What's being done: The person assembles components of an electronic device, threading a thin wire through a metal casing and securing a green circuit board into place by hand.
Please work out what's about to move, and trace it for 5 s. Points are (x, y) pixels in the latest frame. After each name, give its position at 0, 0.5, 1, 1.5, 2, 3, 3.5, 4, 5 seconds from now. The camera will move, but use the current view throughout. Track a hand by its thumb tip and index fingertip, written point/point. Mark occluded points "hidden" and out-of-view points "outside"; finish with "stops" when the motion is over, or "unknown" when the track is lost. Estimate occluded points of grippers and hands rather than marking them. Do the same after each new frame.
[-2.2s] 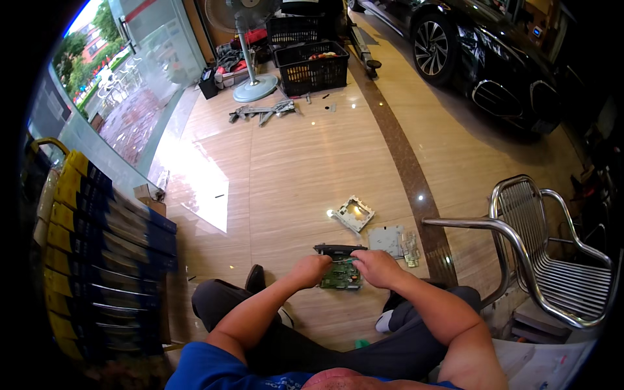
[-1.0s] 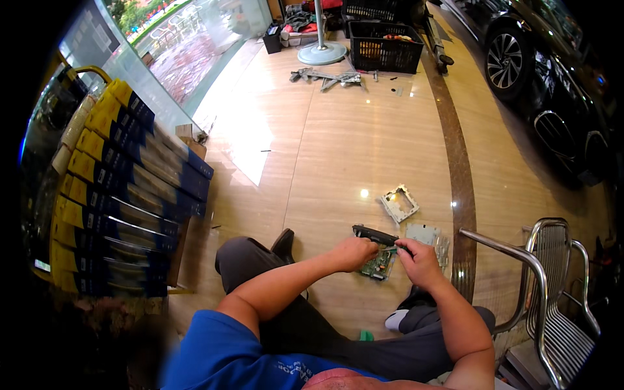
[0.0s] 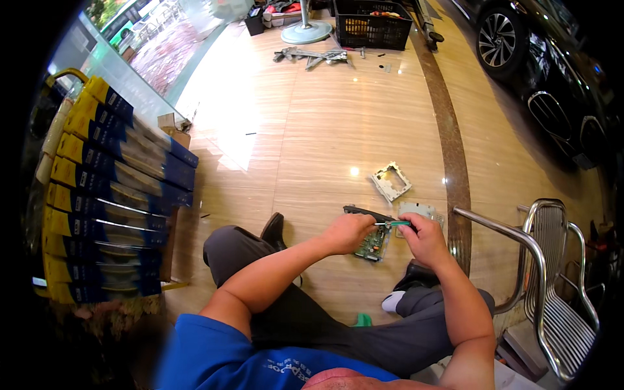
green-handled screwdriver: (392, 223) (393, 225) (394, 220) (410, 222) (388, 224) (386, 228) stops
left hand: (374, 229)/(371, 226) (375, 228)/(373, 225) (373, 222)/(371, 216) (360, 293)/(357, 288) (283, 383)/(300, 369) (281, 384)/(347, 365) (279, 386)/(340, 369) (259, 386)/(306, 367) (275, 382)/(312, 363)

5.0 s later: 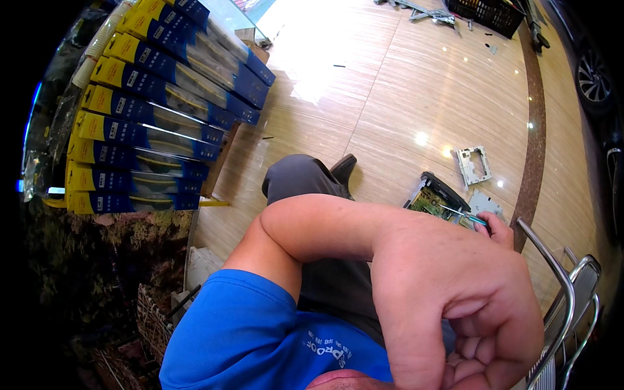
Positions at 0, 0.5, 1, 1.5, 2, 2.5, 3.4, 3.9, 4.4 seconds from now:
left hand: outside outside/(470, 375) (392, 106)/(487, 155) (440, 104)/(502, 165) (496, 129)/(502, 146) (501, 153)/(504, 156) (532, 259)/(523, 266) (505, 249)/(482, 237) (392, 174)/(382, 167)

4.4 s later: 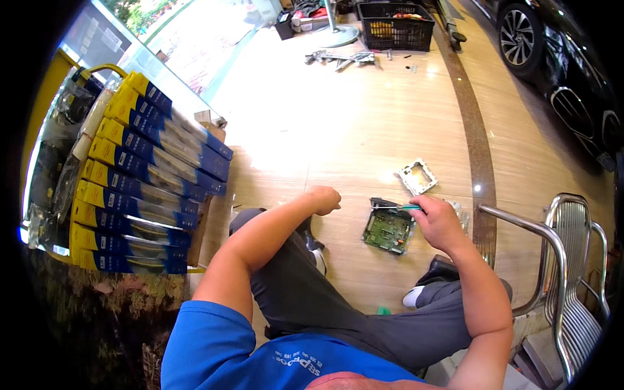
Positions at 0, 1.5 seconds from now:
left hand: (338, 208)/(330, 204) (355, 207)/(350, 198)

